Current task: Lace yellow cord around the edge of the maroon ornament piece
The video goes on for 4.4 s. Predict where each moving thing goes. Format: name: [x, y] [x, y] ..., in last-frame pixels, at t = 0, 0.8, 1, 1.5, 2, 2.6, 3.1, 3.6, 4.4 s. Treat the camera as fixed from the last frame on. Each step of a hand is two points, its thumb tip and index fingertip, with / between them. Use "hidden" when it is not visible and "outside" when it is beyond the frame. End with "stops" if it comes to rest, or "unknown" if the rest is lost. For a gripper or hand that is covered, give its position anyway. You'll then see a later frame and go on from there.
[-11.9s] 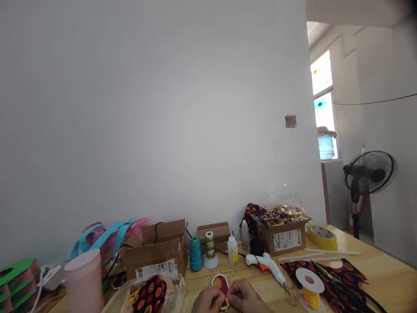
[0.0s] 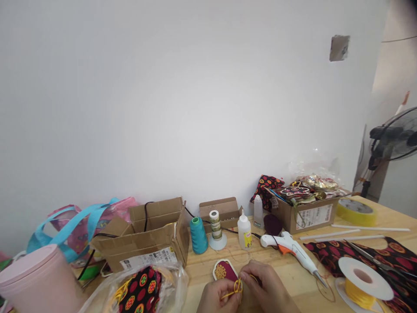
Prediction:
yellow cord: [237, 286] [233, 290] [233, 287] [235, 287] [238, 293] stops
maroon ornament piece with white edge: [225, 275] [225, 275] [225, 275] [225, 275] [225, 275] [222, 282] [223, 290] stops
left hand: [244, 291]/[244, 296] [237, 292]/[242, 298] [233, 292]/[237, 299] [235, 291]/[236, 299] [237, 298]/[241, 298] [237, 295]/[237, 300] [234, 289]/[238, 303] [236, 289]/[239, 304] [237, 295]/[240, 295]
right hand: [242, 271]/[239, 284] [241, 272]/[240, 284] [240, 273]/[241, 287] [246, 257]/[248, 269] [243, 262]/[248, 276] [239, 301]/[240, 300] [240, 292]/[236, 300] [243, 292]/[242, 300] [242, 288]/[238, 294]

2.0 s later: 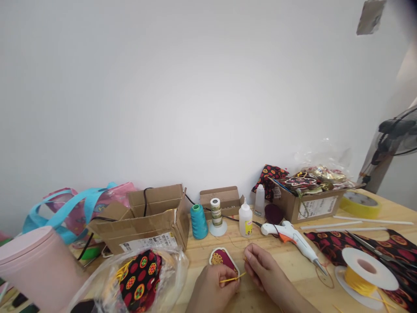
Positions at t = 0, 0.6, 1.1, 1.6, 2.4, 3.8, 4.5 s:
maroon ornament piece with white edge: [223, 264] [223, 267] [223, 274] [224, 275] [223, 273] stops
left hand: [237, 282]/[240, 282] [236, 279]/[237, 284] [234, 274]/[238, 286] [236, 273]/[239, 288] [237, 280]/[240, 279] [239, 284]/[241, 285] [237, 283]/[237, 282]
right hand: [244, 249]/[248, 262] [239, 285]/[240, 284] [240, 277]/[236, 284] [243, 277]/[242, 284] [242, 273]/[238, 278] [241, 269]/[239, 278] [242, 268]/[240, 276]

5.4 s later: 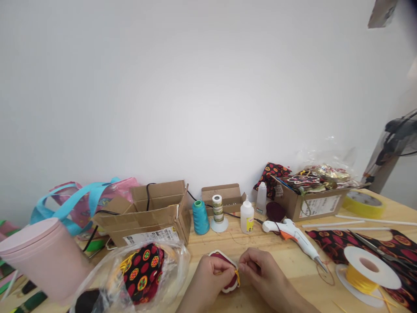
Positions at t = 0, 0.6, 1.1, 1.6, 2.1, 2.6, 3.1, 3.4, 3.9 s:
maroon ornament piece with white edge: [223, 268] [224, 263] stops
left hand: [239, 267]/[240, 281] [237, 271]/[240, 284] [238, 269]/[242, 280] [237, 272]/[242, 284] [237, 269]/[242, 281] [236, 270]/[243, 285] [236, 264]/[240, 264] [238, 267]/[243, 270] [238, 263]/[242, 263]

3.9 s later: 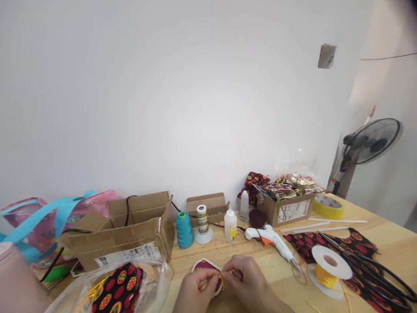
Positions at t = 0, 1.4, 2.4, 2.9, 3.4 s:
yellow cord: [222, 276] [221, 286] stops
left hand: [221, 274]/[225, 275] [221, 285]/[224, 289] [224, 280]/[225, 288] [225, 281]/[227, 292] [225, 282]/[227, 287]
right hand: [225, 272]/[222, 277] [226, 281]/[222, 284] stops

